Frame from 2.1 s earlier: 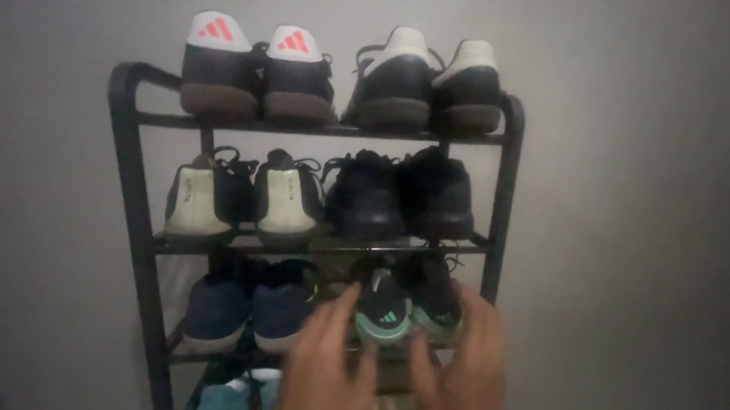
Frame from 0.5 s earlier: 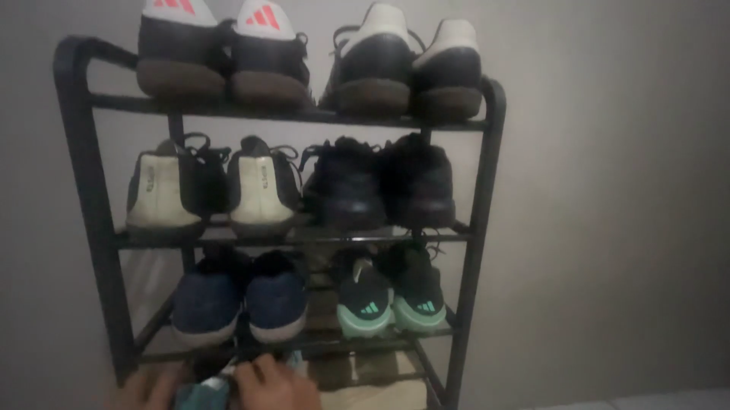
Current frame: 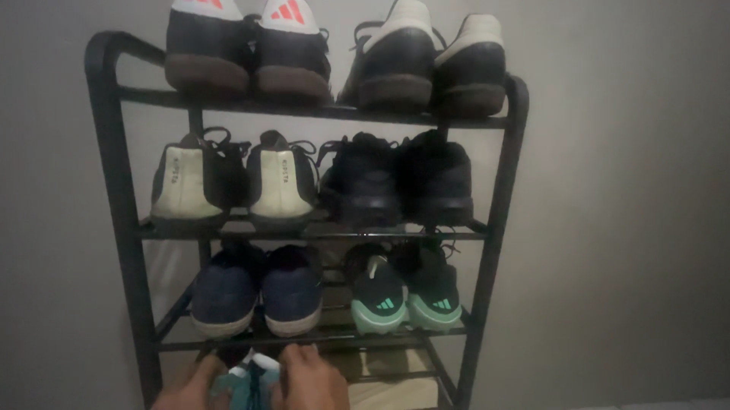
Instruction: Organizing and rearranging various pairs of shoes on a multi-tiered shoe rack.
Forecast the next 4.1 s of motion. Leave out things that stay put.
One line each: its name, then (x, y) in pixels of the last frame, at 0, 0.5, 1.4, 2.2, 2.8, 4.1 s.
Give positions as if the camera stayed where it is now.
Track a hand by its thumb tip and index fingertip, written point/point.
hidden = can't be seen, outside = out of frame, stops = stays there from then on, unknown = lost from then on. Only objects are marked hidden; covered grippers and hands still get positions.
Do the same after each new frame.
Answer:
pair of black Adidas shoes with red logos: (249, 51) (249, 51) (284, 21) (270, 147) (254, 136) (252, 49)
pair of black sneakers with cream heel tabs: (427, 66) (427, 66) (432, 64) (431, 157) (420, 152) (167, 86)
pair of teal shoes: (249, 382) outside stops
left hand: (221, 400)/(221, 371) (270, 298)/(270, 238) outside (310, 46)/(278, 61) (270, 33)/(250, 37) outside
right hand: (283, 388)/(286, 368) (351, 240)/(349, 224) outside (453, 50)/(471, 79) (456, 60)/(467, 80) outside

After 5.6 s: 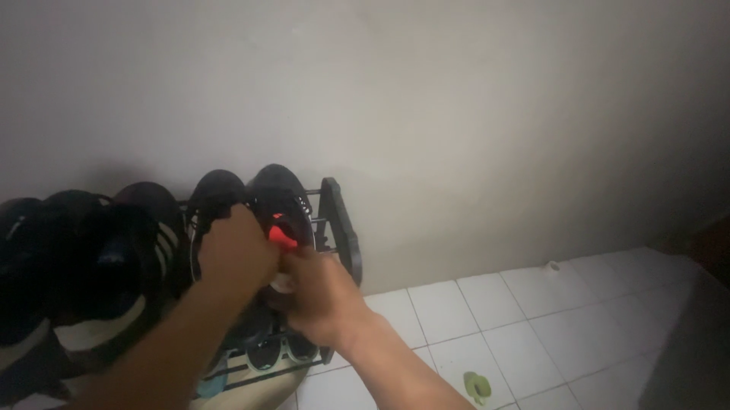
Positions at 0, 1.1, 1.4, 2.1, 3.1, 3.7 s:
pair of black Adidas shoes with red logos: (253, 225) (246, 237) (241, 235) (221, 232) (228, 235) (236, 243)
pair of black sneakers with cream heel tabs: (80, 279) (80, 279) (80, 279) (25, 280) (62, 272) (80, 273)
left hand: (273, 247)/(246, 233) (241, 312)/(236, 273) (228, 315)/(225, 270) (92, 359)/(43, 321) (130, 347)/(84, 328) (83, 295)/(59, 305)
right hand: (280, 299)/(274, 275) (278, 280)/(274, 275) (270, 282)/(262, 232) (208, 303)/(225, 288) (195, 315)/(219, 288) (232, 270)/(263, 258)

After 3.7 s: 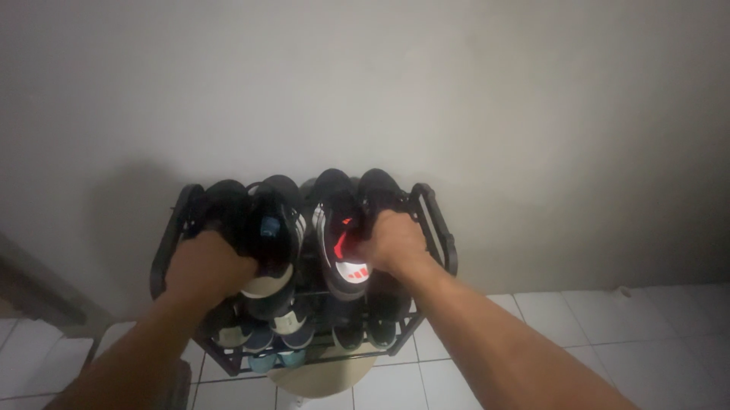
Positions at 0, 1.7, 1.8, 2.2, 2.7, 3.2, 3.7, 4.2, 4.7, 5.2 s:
pair of black sneakers with cream heel tabs: (242, 245) (227, 252) (227, 252) (227, 252) (227, 252) (227, 252) (227, 252) (227, 252) (227, 252) (240, 251)
left hand: (246, 262)/(226, 268) (325, 330)/(316, 308) (342, 335)/(338, 312) (365, 353)/(344, 291) (375, 354)/(365, 317) (320, 356)/(312, 311) (251, 372)/(226, 320) (225, 341)/(223, 331) (234, 361)/(225, 325) (232, 338)/(227, 272)

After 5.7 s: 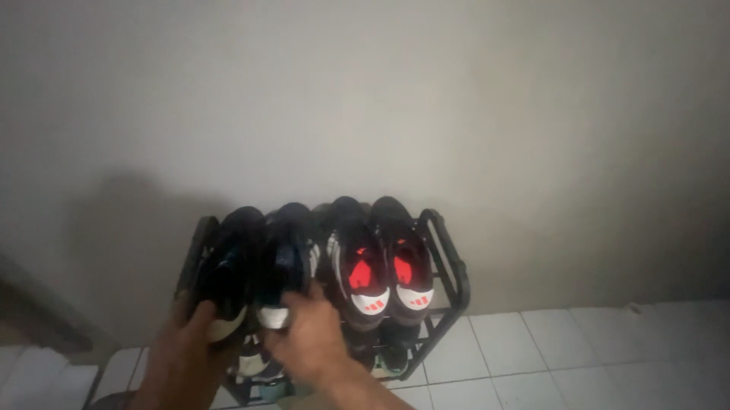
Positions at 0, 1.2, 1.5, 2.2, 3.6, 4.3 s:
pair of black sneakers with cream heel tabs: (257, 276) (254, 265) (247, 264) (247, 264) (249, 264) (255, 262)
left hand: (231, 350)/(218, 314) (241, 338)/(215, 279) (326, 320)/(323, 253) (338, 316)/(343, 263) (266, 325)/(261, 279) (289, 296)/(252, 260)
right hand: (274, 338)/(272, 304) (300, 307)/(316, 258) (374, 284)/(389, 270) (407, 305)/(392, 269) (357, 307)/(370, 274) (345, 299)/(353, 240)

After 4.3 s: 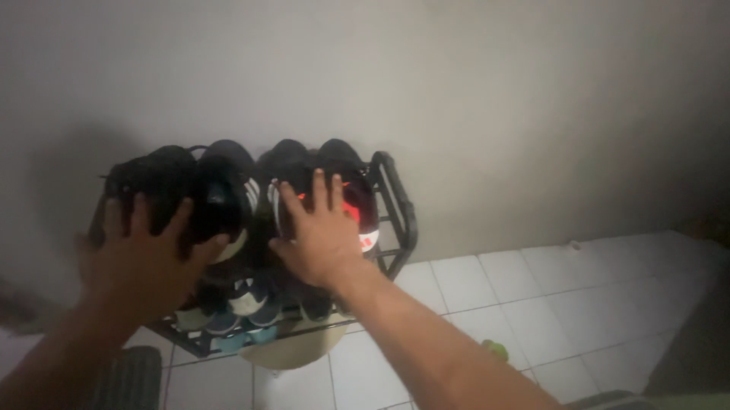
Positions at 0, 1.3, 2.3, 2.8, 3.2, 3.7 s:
pair of black Adidas shoes with red logos: (323, 205) (315, 206) (307, 208) (311, 211) (306, 217) (328, 214)
pair of black sneakers with cream heel tabs: (182, 211) (180, 217) (173, 219) (169, 219) (158, 227) (248, 246)
left hand: (217, 243)/(177, 208) (199, 242)/(160, 192) (197, 241)/(157, 191) (194, 248)/(157, 190) (187, 250)/(141, 196) (217, 335)/(208, 309)
right hand: (278, 244)/(285, 181) (269, 239)/(298, 189) (260, 237)/(294, 190) (267, 241)/(297, 192) (259, 247)/(288, 192) (307, 315)/(307, 279)

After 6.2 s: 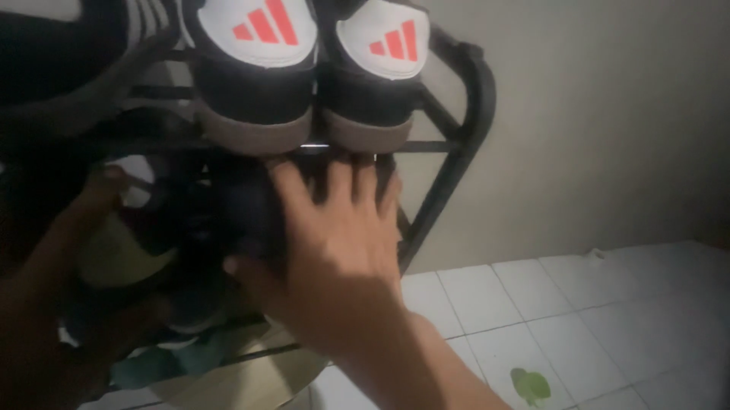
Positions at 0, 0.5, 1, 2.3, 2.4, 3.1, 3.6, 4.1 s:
right hand: (241, 252)/(264, 156) (242, 243)/(250, 151) (233, 226)/(254, 151) (218, 228)/(280, 192) (220, 230)/(287, 189) (234, 236)/(272, 165) stops

